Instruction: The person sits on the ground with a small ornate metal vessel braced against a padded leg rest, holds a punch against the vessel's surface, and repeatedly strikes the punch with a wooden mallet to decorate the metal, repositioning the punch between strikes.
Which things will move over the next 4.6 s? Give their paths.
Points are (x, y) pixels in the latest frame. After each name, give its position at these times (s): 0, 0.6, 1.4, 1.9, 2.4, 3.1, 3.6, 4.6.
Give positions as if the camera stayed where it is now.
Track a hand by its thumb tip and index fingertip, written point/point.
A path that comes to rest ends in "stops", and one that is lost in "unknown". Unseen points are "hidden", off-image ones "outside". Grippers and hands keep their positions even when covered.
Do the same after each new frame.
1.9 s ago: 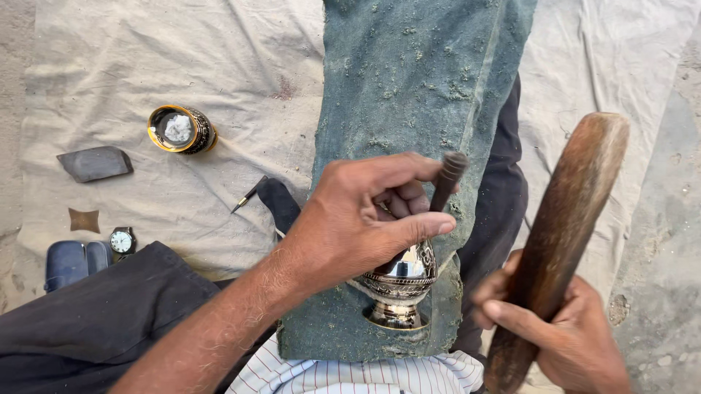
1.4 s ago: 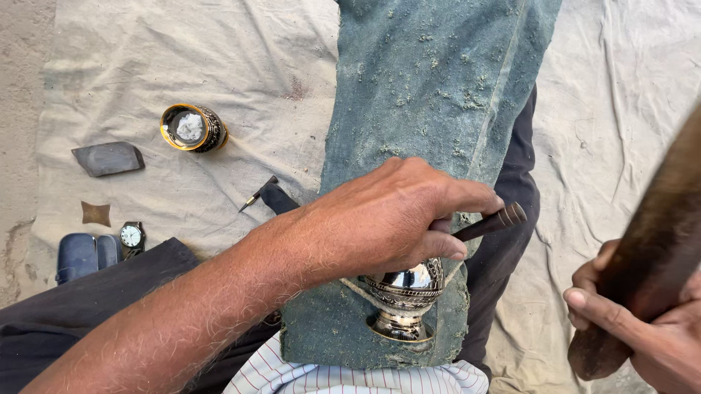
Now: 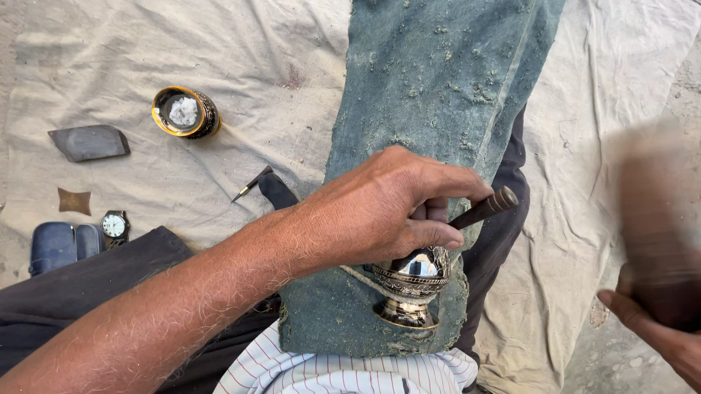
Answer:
wooden mallet: (659, 230) (582, 91) (601, 160) (612, 200) (690, 301) outside (636, 135) (517, 100)
dark metal punch: (482, 209) (431, 189) (448, 191) (477, 197) (508, 247) (473, 195) (462, 192) (390, 204)
left hand: (464, 249)/(487, 202) (430, 229)/(425, 184) (449, 233)/(448, 181) (464, 241)/(475, 195) (475, 277)/(525, 233) (460, 242)/(472, 181) (455, 233)/(458, 183) (417, 233)/(390, 232)
right hand: (600, 306)/(611, 263) (590, 210)/(592, 146) (612, 171)/(615, 144) (588, 262)/(596, 228) (595, 343)/(610, 327) (628, 311)/(656, 268) (617, 233)/(621, 177) (582, 141)/(594, 101)

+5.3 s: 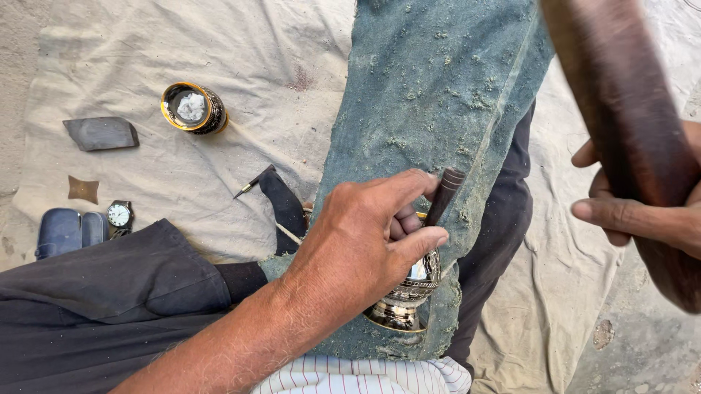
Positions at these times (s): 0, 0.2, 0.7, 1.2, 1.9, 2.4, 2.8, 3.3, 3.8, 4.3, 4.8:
wooden mallet: (633, 126) (611, 161) (682, 353) (689, 367) (659, 314) (561, 195) (548, 177) (636, 102) (586, 247) (641, 302) (651, 221)
dark metal punch: (441, 198) (458, 210) (496, 251) (501, 282) (463, 212) (437, 209) (413, 205) (422, 204) (477, 225) (439, 189) (467, 221)
left hand: (440, 239)/(436, 187) (456, 250)/(459, 200) (461, 281)/(504, 234) (458, 302)/(517, 272) (450, 252)/(460, 196) (438, 248)/(436, 200) (427, 240)/(405, 215) (432, 239)/(418, 204) (464, 265)/(476, 219) (437, 237)/(439, 194) (442, 262)/(468, 208)
right hand: (580, 218)/(593, 178) (590, 240)/(599, 204) (599, 330)/(624, 341) (571, 370)/(597, 359) (606, 294)/(638, 261) (574, 234)/(591, 200) (581, 213)/(602, 179) (585, 226)/(609, 195) (591, 309)/(610, 294) (598, 299)/(623, 284) (590, 312)/(597, 278)

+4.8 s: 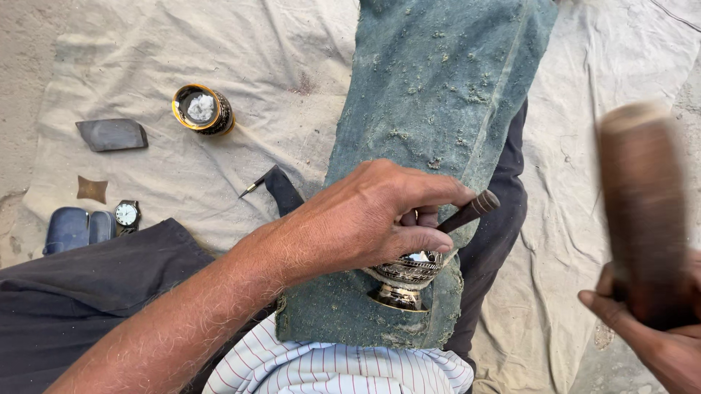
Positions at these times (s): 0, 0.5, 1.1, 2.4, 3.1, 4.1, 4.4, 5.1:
wooden mallet: (644, 219) (611, 106) (639, 128) (611, 213) (623, 164) (535, 131) (526, 142) (542, 84)
dark metal punch: (467, 213) (424, 194) (444, 206) (465, 185) (451, 179) (432, 181) (423, 182) (404, 196)
left hand: (443, 254)/(467, 201) (427, 233)/(424, 201) (440, 245)/(443, 198) (450, 222)/(467, 175) (443, 216)/(449, 174) (432, 221)/(425, 190) (425, 221)/(419, 183) (418, 227)/(397, 209)
right hand: (590, 310)/(595, 275) (615, 215)/(626, 198) (609, 239)/(618, 213) (563, 280)/(581, 262) (575, 254)/(591, 232) (572, 198)/(560, 146) (583, 203)/(552, 157) (567, 159)/(554, 95)

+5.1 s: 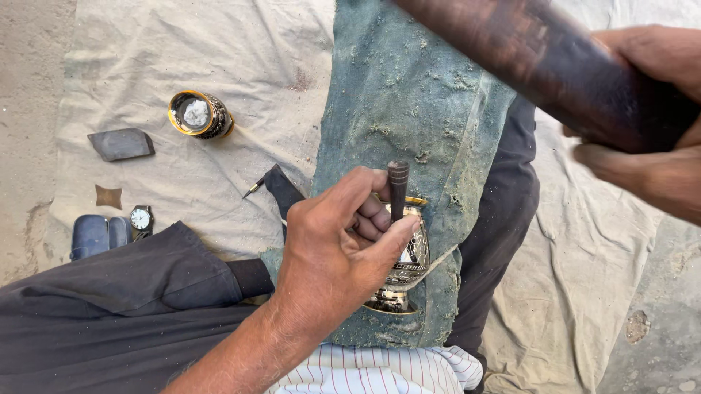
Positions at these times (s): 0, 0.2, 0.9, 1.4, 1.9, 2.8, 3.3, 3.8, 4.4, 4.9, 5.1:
wooden mallet: (548, 60) (596, 59) (495, 209) (469, 214) (515, 234) (572, 321) (596, 335) (543, 362) (588, 346) (585, 351) (582, 325)
dark metal punch: (398, 192) (382, 200) (352, 216) (352, 222) (432, 180) (481, 255) (489, 273) (490, 298) (489, 264) (489, 266) (489, 256)
left hand: (414, 223)/(390, 204) (405, 222)/(378, 214) (357, 250)/(357, 216) (368, 253)/(367, 216) (427, 228)/(432, 180) (447, 273)/(508, 243) (456, 280)/(513, 257) (444, 297)/(496, 300) (444, 276)/(502, 259) (447, 281)/(503, 270) (455, 271)/(521, 247)
right hand: (580, 141)/(562, 72) (544, 132)/(551, 98) (447, 295)/(458, 229) (445, 285)/(453, 236) (484, 294)/(493, 252) (480, 344)/(498, 335) (488, 352)/(507, 343) (502, 368)/(524, 366) (481, 354)/(502, 345) (489, 351)/(510, 350) (488, 346)/(507, 338)

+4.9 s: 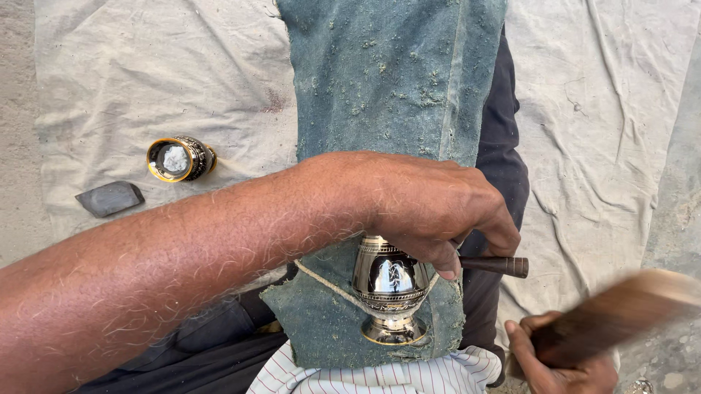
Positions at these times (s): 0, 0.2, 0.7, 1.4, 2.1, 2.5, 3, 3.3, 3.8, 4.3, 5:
wooden mallet: (602, 320) (596, 295) (547, 210) (556, 142) (586, 218) (665, 253) (593, 302) (665, 327) (622, 170) (524, 126) (674, 153)
dark metal punch: (493, 265) (492, 254) (462, 199) (425, 187) (475, 201) (494, 222) (505, 257) (523, 259) (460, 191) (431, 184) (478, 204)
left hand: (453, 287)/(507, 267) (460, 274)/(522, 240) (439, 240)/(447, 202) (429, 221)/(419, 189) (452, 241)/(468, 194) (469, 252)/(510, 200) (460, 279)/(517, 251) (476, 287)/(509, 267) (455, 233)/(462, 179) (434, 226)/(426, 187) (471, 245)/(482, 188)
right hand: (509, 332)/(529, 328) (507, 328)/(524, 318) (547, 260)/(552, 211) (587, 181)/(595, 140) (552, 283)/(563, 243) (560, 320)/(583, 298) (548, 341)/(573, 336) (550, 335)/(586, 335) (576, 256)/(593, 216) (586, 186)/(567, 157) (616, 261)/(627, 226)

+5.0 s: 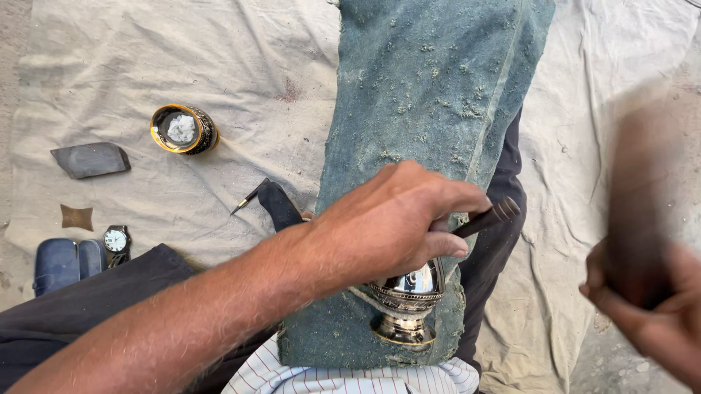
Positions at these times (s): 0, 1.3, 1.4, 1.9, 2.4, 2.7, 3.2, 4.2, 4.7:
wooden mallet: (641, 202) (489, 243) (504, 247) (537, 215) (542, 133) (466, 151) (496, 132) (536, 174) (620, 290)
dark metal punch: (485, 220) (388, 175) (403, 182) (451, 204) (433, 197) (397, 193) (388, 199) (450, 207) (482, 251)
left hand: (474, 258)/(490, 205) (407, 204)/(403, 172) (416, 224)/(412, 191) (439, 243)/(449, 194) (425, 234)/(430, 196) (407, 228)/(391, 201) (406, 222)/(386, 220) (440, 244)/(447, 201) (448, 280)/(481, 240)
right hand: (582, 293)/(594, 262) (452, 312)/(456, 273) (467, 307)/(472, 274) (503, 284)/(519, 245) (531, 227)/(527, 194) (539, 185)/(519, 155) (575, 162)/(553, 129) (539, 258)/(546, 230) (541, 295)/(560, 292)

